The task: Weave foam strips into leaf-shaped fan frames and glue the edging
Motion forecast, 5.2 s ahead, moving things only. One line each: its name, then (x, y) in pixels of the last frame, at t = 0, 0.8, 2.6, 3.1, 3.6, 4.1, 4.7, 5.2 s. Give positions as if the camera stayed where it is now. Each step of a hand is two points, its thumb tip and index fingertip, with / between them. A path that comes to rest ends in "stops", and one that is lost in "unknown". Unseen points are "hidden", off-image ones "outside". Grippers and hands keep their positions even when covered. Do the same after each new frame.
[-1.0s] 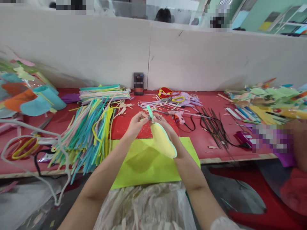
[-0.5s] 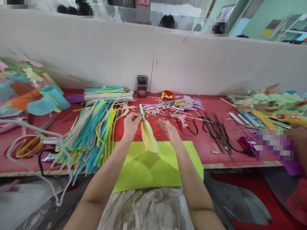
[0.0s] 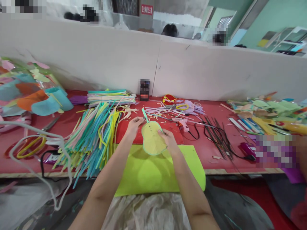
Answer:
left hand: (145, 119)/(143, 120) (144, 121)/(142, 123) (140, 121)/(140, 119) (137, 119)/(136, 117) (140, 121)/(140, 118) stops
right hand: (159, 131)/(157, 133) (156, 134)/(151, 134) (160, 140)/(154, 139) (155, 145)/(156, 135) (161, 139)/(159, 136) (159, 144)/(156, 140) (162, 139)/(160, 138) (157, 143)/(156, 142)

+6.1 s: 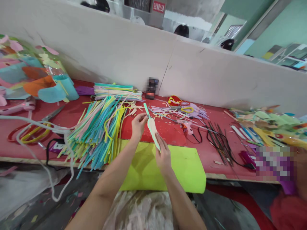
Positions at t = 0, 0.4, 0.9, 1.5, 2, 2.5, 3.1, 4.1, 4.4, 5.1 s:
woven leaf-shaped fan with mint edging: (153, 132) (155, 135) (157, 137) (158, 137) (161, 140) (161, 133) (162, 137) (164, 137) (165, 137) (167, 137)
left hand: (148, 117)/(147, 115) (148, 116)/(148, 115) (149, 118)/(150, 117) (149, 119)/(148, 118) (150, 119)/(150, 118) (149, 117)/(148, 116) (151, 120)/(150, 118) (152, 121)/(152, 121) (152, 119)/(152, 122) (154, 123)/(155, 123)
right hand: (157, 147)/(156, 134) (158, 144)/(158, 137) (166, 141)/(165, 138) (164, 142)/(163, 140) (164, 146)/(160, 141) (173, 140)/(167, 136) (172, 139)/(170, 136) (175, 139)/(172, 137) (175, 140)/(173, 137) (177, 140)/(176, 138)

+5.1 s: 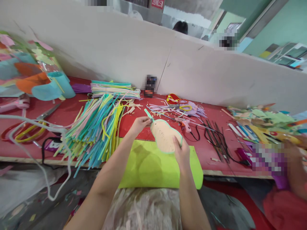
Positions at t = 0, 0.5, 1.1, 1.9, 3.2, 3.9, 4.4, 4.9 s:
woven leaf-shaped fan with mint edging: (165, 135) (164, 135) (162, 135) (156, 134) (166, 102) (169, 106) stops
left hand: (152, 121)/(153, 121) (152, 120)/(153, 120) (151, 119)/(153, 119) (149, 118)/(151, 116) (153, 120)/(153, 122) (157, 122)/(157, 125) (157, 122)/(159, 124) (157, 122)/(159, 123)
right hand: (175, 138)/(174, 136) (174, 138)/(172, 135) (171, 136)/(171, 134) (166, 137)/(165, 135) (172, 104)/(170, 107) (158, 120)/(156, 119) stops

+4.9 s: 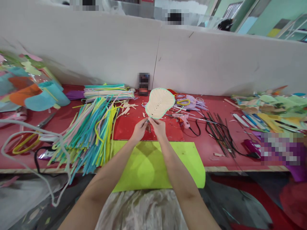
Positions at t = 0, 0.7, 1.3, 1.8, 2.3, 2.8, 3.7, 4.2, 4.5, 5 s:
woven leaf-shaped fan with mint edging: (159, 103) (133, 104) (134, 111) (138, 107) (135, 107) (134, 106) (130, 108) (137, 105) (151, 103) (158, 106)
left hand: (149, 121)/(152, 122) (139, 117)/(138, 112) (139, 116)/(140, 114) (140, 117)/(139, 114) (137, 115)/(136, 112) (137, 115)/(136, 111) (138, 116)/(138, 111) (143, 117)/(144, 113) (149, 119)/(150, 112) (150, 123)/(152, 122)
right hand: (150, 118)/(148, 118) (147, 120)/(143, 128) (149, 118)/(147, 124) (153, 119)/(149, 121) (149, 120)/(146, 122) (150, 120)/(148, 119) (148, 121)/(146, 120) (148, 119)/(146, 122) (151, 114)/(152, 117) (153, 116)/(154, 120)

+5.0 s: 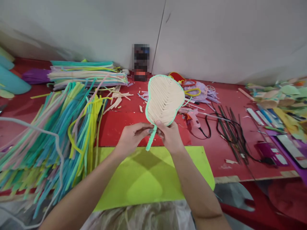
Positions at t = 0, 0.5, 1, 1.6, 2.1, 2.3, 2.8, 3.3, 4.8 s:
left hand: (151, 130)/(154, 128) (148, 131)/(151, 130) (147, 132)/(151, 132) (147, 132)/(151, 132) (149, 132)/(149, 132) (149, 132)/(150, 133) stops
right hand: (156, 121)/(157, 124) (153, 122)/(153, 123) (152, 125)/(151, 122) (151, 125)/(151, 122) (150, 126)/(151, 126) (150, 125)/(149, 123) (151, 125)/(151, 121) stops

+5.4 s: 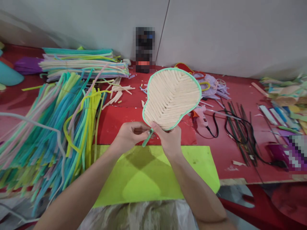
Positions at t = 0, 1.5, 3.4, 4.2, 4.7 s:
woven leaf-shaped fan with mint edging: (170, 100) (170, 101) (154, 116) stops
pink hot glue gun: (201, 113) (201, 113) (200, 106) (211, 107) (228, 106)
light blue pipe cleaner: hidden hidden (159, 103) (163, 103) (167, 102)
left hand: (150, 132)/(151, 132) (151, 130)/(150, 133) (138, 137)/(139, 135) (169, 101)/(170, 102) (170, 100)/(170, 102)
right hand: (152, 123)/(153, 118) (152, 121)/(153, 116) (200, 112)/(202, 114) (205, 113)/(205, 114) (212, 111)/(214, 114)

